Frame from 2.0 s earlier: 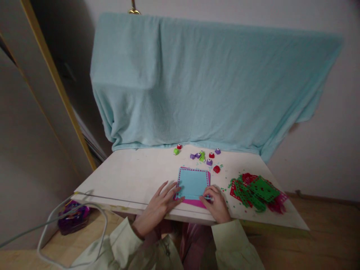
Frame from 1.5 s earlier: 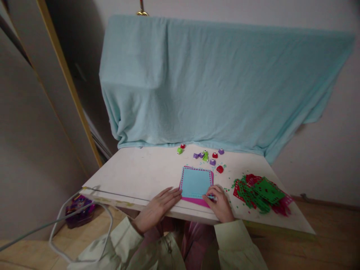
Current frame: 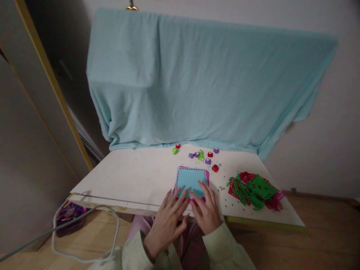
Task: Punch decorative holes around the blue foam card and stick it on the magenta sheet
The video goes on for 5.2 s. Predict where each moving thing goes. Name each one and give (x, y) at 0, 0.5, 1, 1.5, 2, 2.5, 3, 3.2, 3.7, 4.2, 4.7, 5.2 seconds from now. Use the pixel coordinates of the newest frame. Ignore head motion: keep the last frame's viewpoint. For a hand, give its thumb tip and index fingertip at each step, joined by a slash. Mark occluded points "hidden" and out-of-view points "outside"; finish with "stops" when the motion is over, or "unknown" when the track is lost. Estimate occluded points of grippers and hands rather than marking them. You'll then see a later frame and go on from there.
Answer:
right hand: (196, 202)/(192, 191) (204, 207)/(200, 194) (210, 208)/(209, 194) (202, 209)/(198, 195) (202, 202)/(198, 194) (201, 197)/(203, 201) (201, 198)/(203, 201) (201, 198)/(202, 200) (204, 198)/(204, 192) (210, 198)/(210, 195) (207, 213)/(198, 202) (207, 214)/(199, 201)

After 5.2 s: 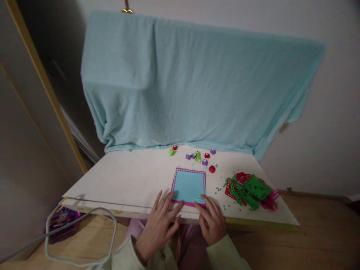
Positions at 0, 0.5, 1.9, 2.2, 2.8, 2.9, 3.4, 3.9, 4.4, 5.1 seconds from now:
left hand: (177, 216)/(186, 202) (170, 215)/(176, 202) (184, 198)/(181, 199) (185, 196)/(184, 196) (185, 196)/(184, 195) (185, 196)/(184, 195) (184, 197)/(184, 193) (176, 191)/(180, 192) (174, 206)/(185, 196) (169, 210)/(179, 198)
right hand: (204, 215)/(196, 203) (204, 215)/(196, 203) (191, 200)/(192, 202) (194, 198)/(193, 200) stops

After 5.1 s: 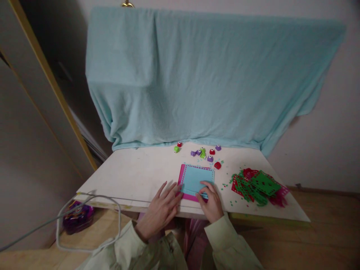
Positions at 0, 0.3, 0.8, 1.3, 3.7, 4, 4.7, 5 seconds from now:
left hand: (176, 205)/(186, 194) (178, 208)/(188, 197) (185, 210)/(191, 197) (194, 212)/(198, 197) (180, 201)/(184, 190) (185, 204)/(190, 192) (192, 208)/(194, 196) (183, 204)/(184, 193)
right hand: (200, 194)/(200, 195) (199, 194)/(198, 191) (202, 206)/(196, 198) (217, 211)/(207, 201) unknown

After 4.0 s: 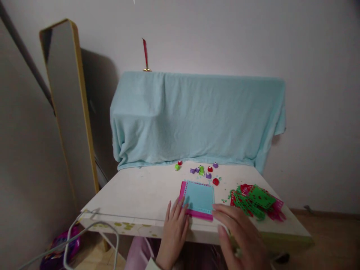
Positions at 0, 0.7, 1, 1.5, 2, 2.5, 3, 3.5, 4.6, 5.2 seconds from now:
narrow light blue punched strip: hidden hidden hidden hidden (191, 206) (191, 207) (194, 209) (194, 208) (208, 217) (221, 220)
left hand: (186, 217)/(191, 203) (193, 221)/(195, 209) (185, 218)/(185, 207) (179, 209)/(179, 206) (186, 200)/(189, 193) (184, 203)/(189, 192) (184, 203)/(189, 193) (185, 207)/(189, 193) (188, 208)/(189, 193) (188, 208)/(189, 193)
right hand: (215, 224)/(209, 211) (205, 220)/(199, 210) (214, 221)/(206, 212) (220, 215)/(213, 208) (189, 208)/(188, 205) (184, 207)/(184, 207) (186, 210)/(185, 208) (187, 209)/(187, 210) (204, 221)/(205, 221) (230, 224)/(230, 227)

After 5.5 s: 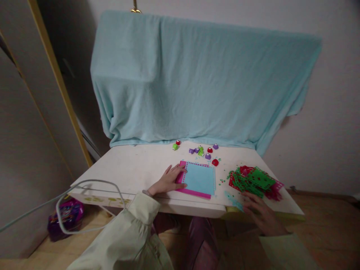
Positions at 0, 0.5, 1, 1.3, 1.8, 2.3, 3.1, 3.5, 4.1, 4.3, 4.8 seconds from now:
light blue card with punched border: (199, 179) (200, 179) (206, 177) (194, 175) (189, 176) stops
left hand: (185, 187)/(187, 173) (204, 196)/(204, 185) (200, 189)/(200, 190) (181, 180)/(186, 176) (185, 190)/(184, 190) (185, 185)/(183, 187) (185, 193)/(192, 190) (175, 193)/(183, 189) (169, 193)/(180, 189) (168, 193)/(180, 188) (179, 200)/(188, 190)
right hand: (246, 208)/(245, 210) (266, 184)/(264, 176) (232, 188)/(228, 175) (209, 188)/(204, 184) (198, 189)/(198, 191) (197, 187)/(199, 188) (198, 186)/(199, 188) (198, 187)/(200, 188) (196, 198)/(186, 191) (203, 197)/(194, 191) (210, 198)/(201, 191)

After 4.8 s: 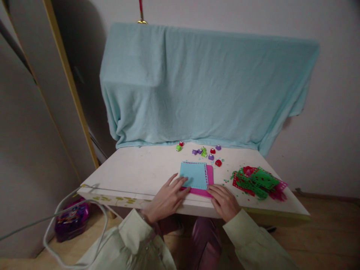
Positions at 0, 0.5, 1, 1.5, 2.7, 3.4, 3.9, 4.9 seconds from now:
left hand: (184, 199)/(193, 190) (179, 197)/(189, 189) (168, 197)/(178, 188) (182, 198)/(191, 189) (177, 178)/(181, 174) (184, 178)/(186, 177) (184, 180)/(185, 176) (185, 183)/(185, 177)
right hand: (214, 198)/(205, 190) (215, 198)/(205, 190) (195, 197)/(189, 186) (194, 196)/(188, 189) (190, 189)/(187, 178) (193, 186)/(191, 185) (186, 184)/(185, 184) (191, 192)/(191, 193)

